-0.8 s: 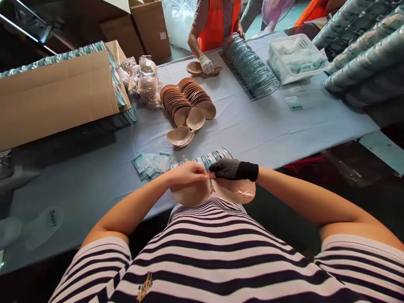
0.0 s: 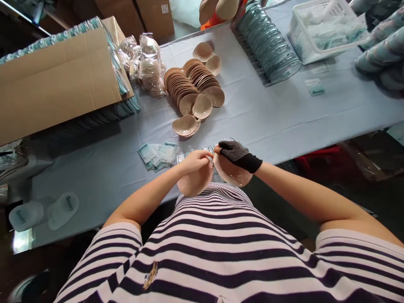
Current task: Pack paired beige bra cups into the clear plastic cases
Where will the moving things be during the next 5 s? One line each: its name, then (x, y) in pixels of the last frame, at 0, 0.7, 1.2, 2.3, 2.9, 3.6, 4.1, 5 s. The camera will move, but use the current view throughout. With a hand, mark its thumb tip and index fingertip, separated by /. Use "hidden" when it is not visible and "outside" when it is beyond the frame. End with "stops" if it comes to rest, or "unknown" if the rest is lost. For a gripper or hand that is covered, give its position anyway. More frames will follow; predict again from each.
beige bra cup pair: (213, 173) (215, 181) (214, 183) (192, 194) (168, 170) (153, 169) (144, 152) (204, 148)
white Beauty sachet: hidden hidden hidden hidden hidden hidden (144, 159) (205, 157)
left hand: (209, 163)/(215, 166) (215, 173)/(208, 176) (220, 175)/(212, 176) (188, 163)/(196, 163) (153, 158)/(167, 156) (149, 169)/(153, 165) (131, 156)/(147, 149) (193, 148)/(189, 141)
right hand: (216, 148)/(213, 152) (216, 174)/(214, 173) (216, 173)/(215, 172) (180, 186)/(167, 182) (167, 151)/(171, 153) (148, 150)/(148, 147) (141, 145)/(144, 146) (210, 160)/(210, 152)

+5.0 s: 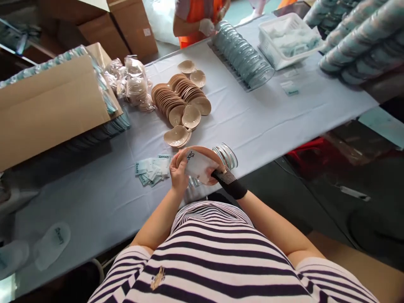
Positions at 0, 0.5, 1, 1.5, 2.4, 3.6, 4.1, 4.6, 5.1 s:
beige bra cup pair: (197, 157) (227, 162) (249, 162) (223, 180) (221, 173) (222, 168) (222, 169) (220, 166) (220, 166)
white Beauty sachet: (199, 165) (219, 169) (243, 168) hidden hidden hidden hidden hidden hidden
left hand: (186, 158)/(181, 152) (209, 146)/(217, 148) (213, 167)/(216, 166) (214, 167)/(216, 166) (216, 174)/(223, 153) (219, 174)/(220, 168) (220, 175)/(220, 169) (223, 175)/(218, 166) (174, 155)/(176, 151)
right hand: (204, 168)/(203, 159) (226, 174)/(225, 165) (251, 172)/(252, 164) (227, 189)/(232, 178) (224, 176)/(228, 172) unknown

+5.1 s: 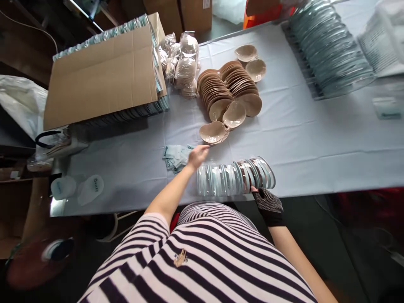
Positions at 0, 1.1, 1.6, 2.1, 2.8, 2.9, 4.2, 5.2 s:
beige bra cup pair: (224, 125) (223, 130) (231, 170) (223, 214) (230, 210) (235, 215) (225, 213) (186, 187)
left hand: (206, 152)/(209, 148) (205, 131)/(202, 120) (228, 159)/(231, 159) (225, 199)/(222, 203) (231, 205)/(227, 209) (231, 209)/(228, 211) unknown

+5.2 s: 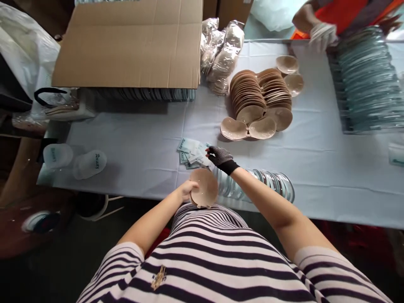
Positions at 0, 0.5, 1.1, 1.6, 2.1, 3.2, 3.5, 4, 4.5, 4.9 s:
beige bra cup pair: (203, 188) (184, 170) (209, 159) (239, 171) (266, 180) (250, 208) (250, 209) (247, 201) stops
white Beauty sachet: hidden hidden (207, 159) (245, 182) (272, 193) hidden hidden hidden hidden hidden
left hand: (200, 188)/(204, 180) (167, 156)/(184, 158) (203, 152)/(210, 151) (244, 172)/(248, 173) (273, 186)/(272, 177) (251, 197)/(248, 193) (251, 201)/(251, 194) (250, 206)/(268, 192) (249, 205)/(264, 192) (249, 206)/(264, 195)
right hand: (207, 155)/(205, 151) (189, 144)/(191, 143) (213, 162)/(215, 164) unknown

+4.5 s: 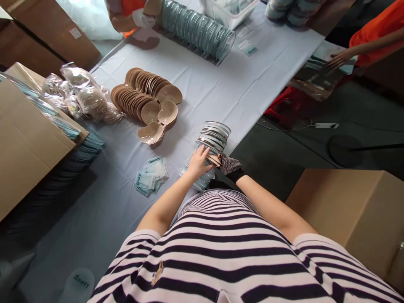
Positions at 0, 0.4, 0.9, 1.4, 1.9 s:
left hand: (212, 165)/(209, 148) (212, 166)/(210, 149) (211, 164)/(210, 154) (212, 163)/(207, 157) (161, 165)/(158, 159)
right hand: (216, 161)/(217, 157) (218, 161)/(216, 160) (216, 163)/(214, 164) (213, 162)/(215, 165) (195, 145)/(199, 148)

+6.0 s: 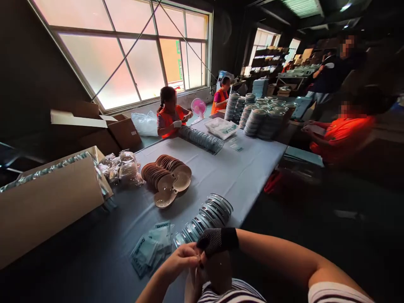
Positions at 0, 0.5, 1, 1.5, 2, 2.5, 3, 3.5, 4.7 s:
beige bra cup pair: (210, 274) (203, 269) (193, 274) (180, 279) (134, 292) (127, 265) (169, 227) (193, 199) (218, 248)
white Beauty sachet: hidden hidden hidden hidden hidden (139, 241) (168, 227) (191, 203) hidden
left hand: (198, 260)/(198, 272) (192, 260)/(197, 248) (180, 240)/(186, 240) (176, 268)/(180, 253) (128, 291)/(133, 286) (122, 259)/(130, 252) (162, 223)/(166, 219) (188, 201)/(189, 197) (205, 240)/(205, 234)
right hand: (199, 258)/(201, 254) (201, 246)/(201, 250) (177, 254)/(168, 248) (173, 242)/(171, 243) (145, 252)/(150, 243) (144, 229)/(148, 232) (185, 210)/(179, 207) unknown

